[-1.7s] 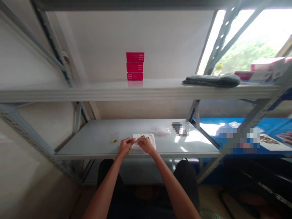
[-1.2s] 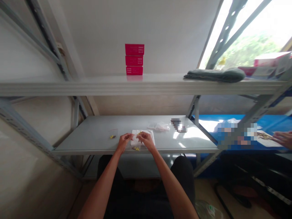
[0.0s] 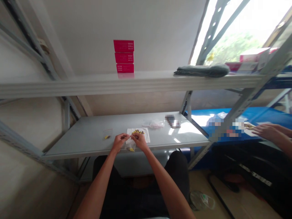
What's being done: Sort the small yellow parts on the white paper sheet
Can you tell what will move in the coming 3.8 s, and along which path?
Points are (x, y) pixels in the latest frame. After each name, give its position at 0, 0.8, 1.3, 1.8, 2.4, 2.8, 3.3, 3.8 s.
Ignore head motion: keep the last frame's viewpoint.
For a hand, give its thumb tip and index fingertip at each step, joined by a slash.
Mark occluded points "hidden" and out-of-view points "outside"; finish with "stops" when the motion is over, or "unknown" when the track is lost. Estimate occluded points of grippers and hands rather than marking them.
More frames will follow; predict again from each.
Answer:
clear zip bag with yellow and brown parts: (130, 145) (130, 144) (130, 142) (130, 145) (133, 143) (132, 142) (132, 143) (106, 135)
left hand: (130, 136)/(130, 137) (129, 136)/(129, 137) (129, 135)/(129, 136) (130, 136)/(130, 137) (130, 136)/(130, 137) (130, 136)/(129, 138) (128, 136)/(128, 132) (108, 129)/(109, 129)
right hand: (131, 136)/(131, 138) (131, 136)/(131, 139) (131, 135)/(131, 139) (132, 136)/(130, 139) (136, 132)/(136, 137) (135, 132)/(134, 137) (134, 134)/(132, 139) (147, 124)/(143, 121)

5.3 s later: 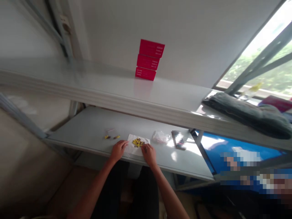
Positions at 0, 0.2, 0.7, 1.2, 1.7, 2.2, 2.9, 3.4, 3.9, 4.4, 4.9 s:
small clear zip bag: (127, 148) (124, 152) (113, 155) (118, 143) (128, 147) (131, 151) (131, 150) (130, 149) (129, 150) (125, 149) (123, 146)
left hand: (126, 143)/(130, 141) (119, 154)/(129, 148) (118, 151)/(122, 150) (124, 141)/(123, 140) (131, 144)/(131, 139) (133, 145)/(133, 143) (133, 144)/(132, 140) (132, 144)/(131, 139) (132, 143)/(131, 139) (130, 141)/(129, 138) (123, 138)/(123, 136)
right hand: (143, 146)/(142, 146) (143, 146)/(142, 146) (141, 146)/(140, 143) (145, 146)/(143, 143) (143, 145)/(141, 145) (136, 146)/(135, 146) (136, 146)/(134, 147) (135, 146)/(131, 145) (138, 145)/(135, 142) (135, 148)/(131, 141) (129, 143)/(128, 144)

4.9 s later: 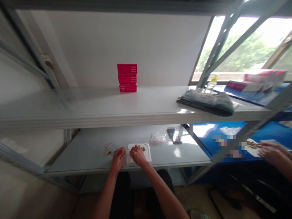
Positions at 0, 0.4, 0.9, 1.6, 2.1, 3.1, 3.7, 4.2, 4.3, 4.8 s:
left hand: (123, 150)/(123, 148) (125, 150)/(124, 148) (131, 152)/(132, 151) (130, 151)/(130, 147) (130, 152)/(130, 148) (131, 152)/(131, 148) (130, 151)/(129, 147) (128, 151)/(127, 147) (128, 151)/(126, 147) (130, 151)/(128, 150)
right hand: (130, 154)/(130, 155) (134, 153)/(131, 154) (136, 151)/(134, 151) (135, 155)/(132, 154) (141, 150)/(138, 148) (134, 151)/(133, 153) (135, 151)/(132, 150) (136, 149)/(133, 149) stops

